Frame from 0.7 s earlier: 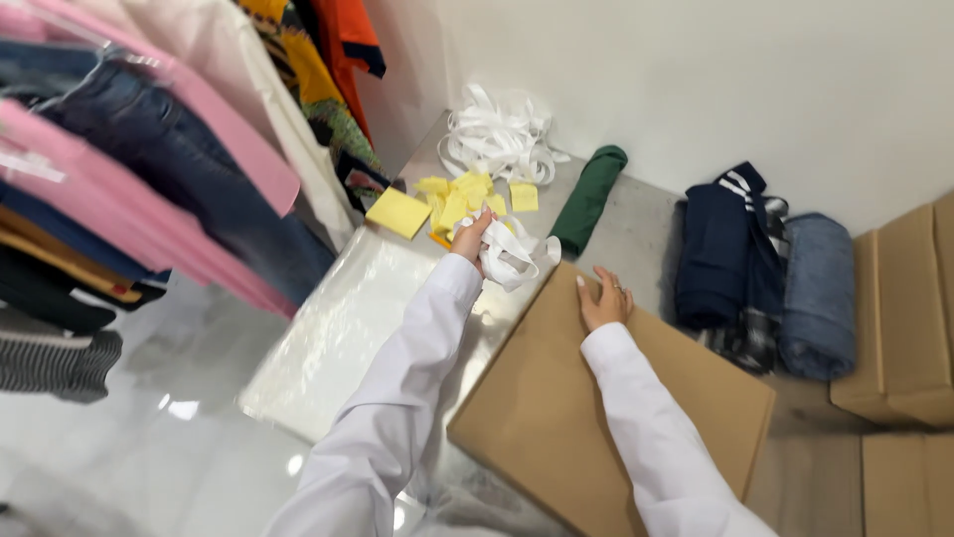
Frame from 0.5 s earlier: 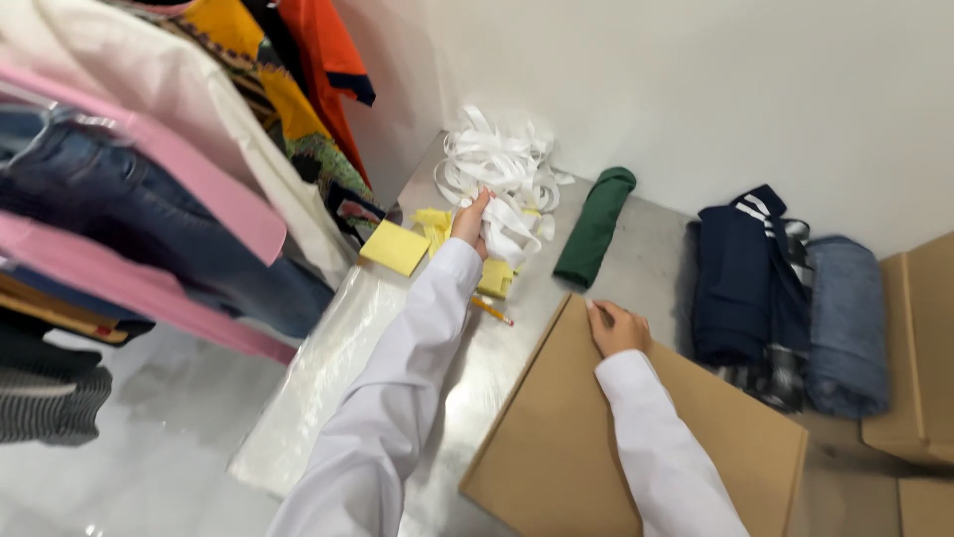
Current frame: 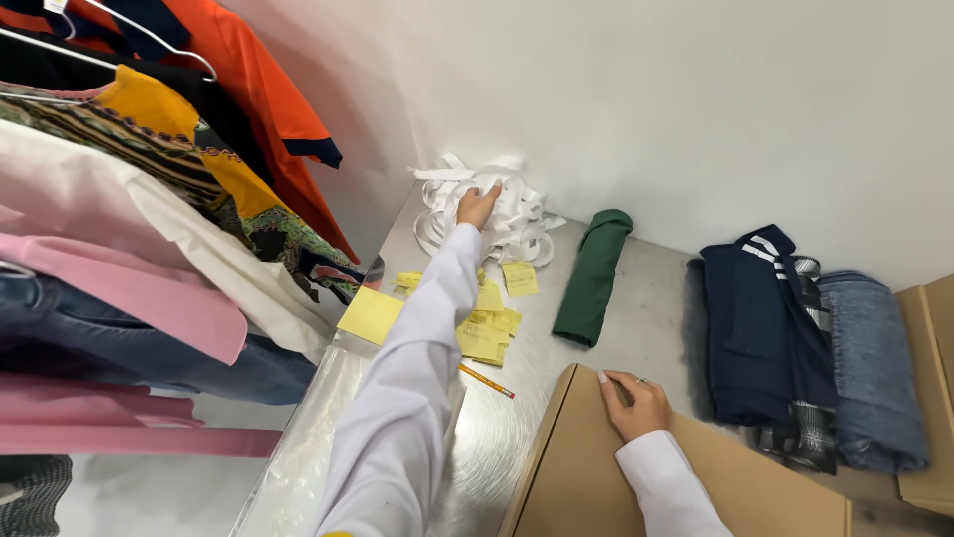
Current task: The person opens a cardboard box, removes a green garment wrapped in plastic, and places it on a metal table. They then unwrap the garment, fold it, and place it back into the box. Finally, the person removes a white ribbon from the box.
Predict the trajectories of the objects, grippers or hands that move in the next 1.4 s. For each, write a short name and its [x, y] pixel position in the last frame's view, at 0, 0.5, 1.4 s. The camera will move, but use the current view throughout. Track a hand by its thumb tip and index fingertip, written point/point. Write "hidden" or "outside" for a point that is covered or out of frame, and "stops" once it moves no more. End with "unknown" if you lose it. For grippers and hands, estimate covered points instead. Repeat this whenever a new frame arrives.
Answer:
flat brown cardboard box: [671, 492] [669, 513] outside
left hand: [500, 181]/[477, 189] [483, 253]/[483, 247] outside/[520, 524]
right hand: [603, 381]/[602, 375] [609, 368]/[611, 358] outside

